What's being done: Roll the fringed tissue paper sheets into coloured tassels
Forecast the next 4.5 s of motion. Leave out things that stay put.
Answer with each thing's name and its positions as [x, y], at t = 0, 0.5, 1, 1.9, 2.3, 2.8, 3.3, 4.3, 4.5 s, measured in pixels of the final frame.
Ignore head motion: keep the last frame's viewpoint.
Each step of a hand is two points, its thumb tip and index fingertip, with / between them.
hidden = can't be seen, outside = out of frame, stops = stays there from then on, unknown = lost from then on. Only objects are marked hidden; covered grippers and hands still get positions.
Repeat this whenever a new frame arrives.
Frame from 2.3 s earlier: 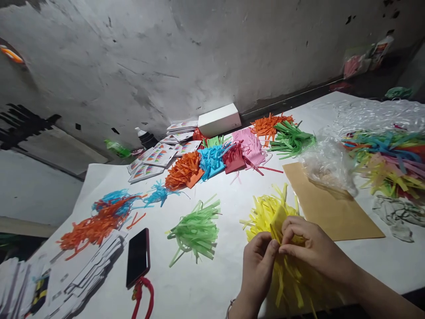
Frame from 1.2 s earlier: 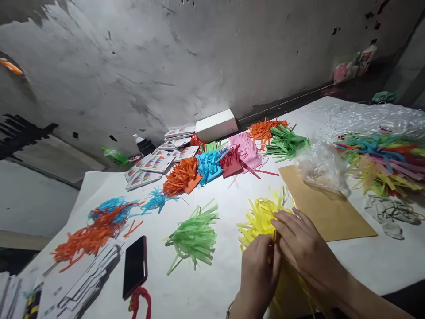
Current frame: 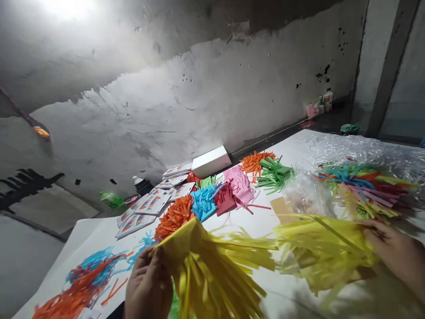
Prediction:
folded stack of yellow fringed tissue sheets: [203, 261] [239, 164] [261, 183] stops
yellow fringed tissue sheet: [329, 246] hidden hidden [307, 302] [300, 312] [331, 280] [267, 306] stops
left hand: [169, 247]/[161, 247] [224, 153]/[223, 152] [283, 213]/[282, 200] [258, 297]/[267, 268] [261, 292]/[295, 295] outside outside/[213, 316] outside outside

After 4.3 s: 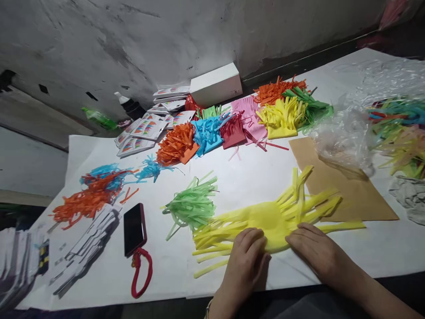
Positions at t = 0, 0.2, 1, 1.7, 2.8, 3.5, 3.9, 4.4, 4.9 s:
yellow fringed tissue sheet: [271, 226] [272, 226] [272, 232] [271, 224] [270, 223] [270, 220] [266, 217] [270, 216] [264, 216]
left hand: [265, 253]/[269, 241] [265, 253]/[269, 242] [258, 235]/[265, 237] [251, 220]/[254, 227] [268, 237]/[265, 239] [258, 224]/[263, 224] [259, 226]/[263, 230] [251, 218]/[253, 225] [253, 218]/[252, 222]
right hand: [298, 247]/[284, 243] [298, 241]/[290, 238] [281, 239]/[279, 231] [285, 216]/[288, 225] [277, 225]/[268, 219] [280, 224]/[272, 217] [275, 225]/[266, 224] [285, 211]/[285, 219] [278, 218]/[274, 223]

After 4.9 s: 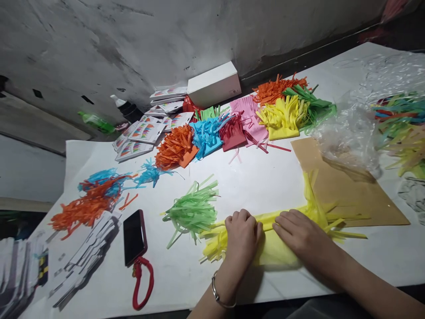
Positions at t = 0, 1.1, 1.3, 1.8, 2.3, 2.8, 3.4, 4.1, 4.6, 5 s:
yellow fringed tissue sheet: [268, 222] [275, 226] [274, 226] [269, 227] [276, 226] [277, 220] [289, 202] [405, 202] [407, 220] [410, 242]
yellow fringed tissue sheet: [274, 249] [274, 249] [274, 249] [274, 249] [274, 249] [274, 249] [291, 242] [287, 223] [281, 220] [280, 219]
left hand: [256, 223]/[256, 228] [256, 227]/[257, 232] [255, 226]/[257, 230] [261, 229]/[267, 233] [261, 228]/[265, 233] [268, 228]/[271, 238] [282, 247]/[285, 224] [273, 240]/[273, 213] [269, 237]/[272, 212] [285, 248]/[290, 228]
right hand: [283, 225]/[279, 230] [291, 217]/[290, 223] [289, 220]/[285, 226] [277, 225]/[277, 234] [292, 220]/[291, 226] [288, 221]/[285, 226] [303, 199]/[297, 199] [424, 191]/outside unknown

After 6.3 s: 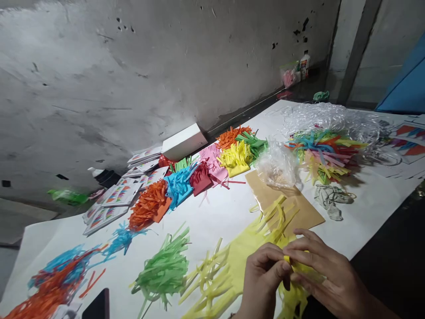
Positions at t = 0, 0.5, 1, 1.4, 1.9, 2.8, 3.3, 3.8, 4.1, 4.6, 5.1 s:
yellow fringed tissue sheet: [289, 275] [293, 260] [306, 241] [308, 241] [281, 254] [272, 287] [265, 300] [138, 244] [163, 240] stops
yellow fringed tissue sheet: [246, 252] [246, 252] [246, 252] [246, 252] [246, 252] [246, 252] [246, 252] [251, 259] [254, 259] [256, 262] [259, 263]
left hand: [291, 266]/[290, 269] [287, 248]/[293, 250] [276, 181]/[280, 180] [283, 173]/[279, 178] [263, 236]/[264, 246] [255, 278]/[261, 282] [234, 300]/[243, 307] [98, 290]/[102, 290] [243, 292]/[242, 272] [242, 283]/[248, 280] [240, 283]/[247, 279]
right hand: [296, 263]/[287, 260] [300, 244]/[295, 255] [307, 222]/[308, 238] [312, 222]/[308, 231] [278, 242]/[277, 255] [266, 279]/[265, 293] [258, 302]/[257, 307] [267, 272]/[248, 268] [263, 277]/[249, 275] [261, 276]/[251, 273] [319, 234]/[311, 228]

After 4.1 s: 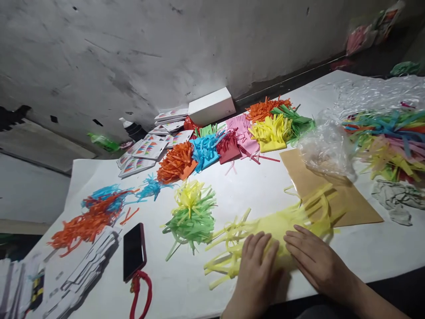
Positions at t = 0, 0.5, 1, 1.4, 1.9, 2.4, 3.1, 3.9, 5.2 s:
yellow fringed tissue sheet: [276, 233] [278, 236] [280, 238] [281, 244] [281, 240] [269, 240] [280, 245] [282, 241] [284, 250]
left hand: [272, 259]/[274, 242] [269, 251]/[276, 250] [268, 251]/[276, 250] [271, 259]/[279, 258] [263, 232]/[264, 236] [243, 231]/[251, 230] [267, 250]/[272, 254] [261, 235]/[261, 243] [265, 250]/[266, 255]
right hand: [298, 253]/[281, 247] [296, 252]/[285, 246] [377, 230]/[365, 221] [302, 254]/[287, 255] [292, 227]/[295, 239] [291, 247]/[277, 246] [295, 248]/[287, 249] [293, 230]/[289, 231] [299, 233]/[302, 242]

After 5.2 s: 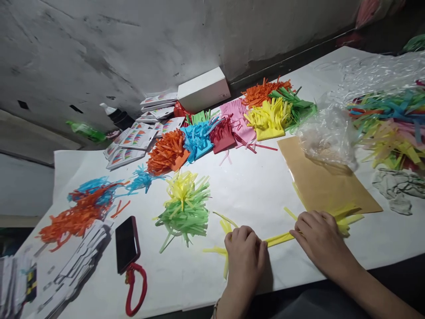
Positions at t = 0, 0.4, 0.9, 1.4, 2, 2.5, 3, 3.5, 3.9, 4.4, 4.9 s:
yellow fringed tissue sheet: [279, 239] [275, 240] [281, 240] [283, 239] [286, 246] [309, 275] [346, 230] [333, 232] [323, 234] [310, 236] [297, 257]
left hand: [260, 241]/[261, 246] [263, 241]/[268, 244] [265, 239]/[270, 244] [265, 238]/[271, 242] [283, 245]/[288, 251] [316, 259]/[306, 253] [356, 209]/[339, 219] [336, 149]/[331, 149] [342, 157]/[328, 163] [306, 236]/[305, 237] [289, 257]/[294, 256]
right hand: [295, 225]/[298, 233] [286, 237]/[284, 247] [296, 238]/[291, 245] [295, 232]/[290, 238] [298, 247]/[286, 246] [321, 260]/[311, 252] [361, 216]/[346, 235] unknown

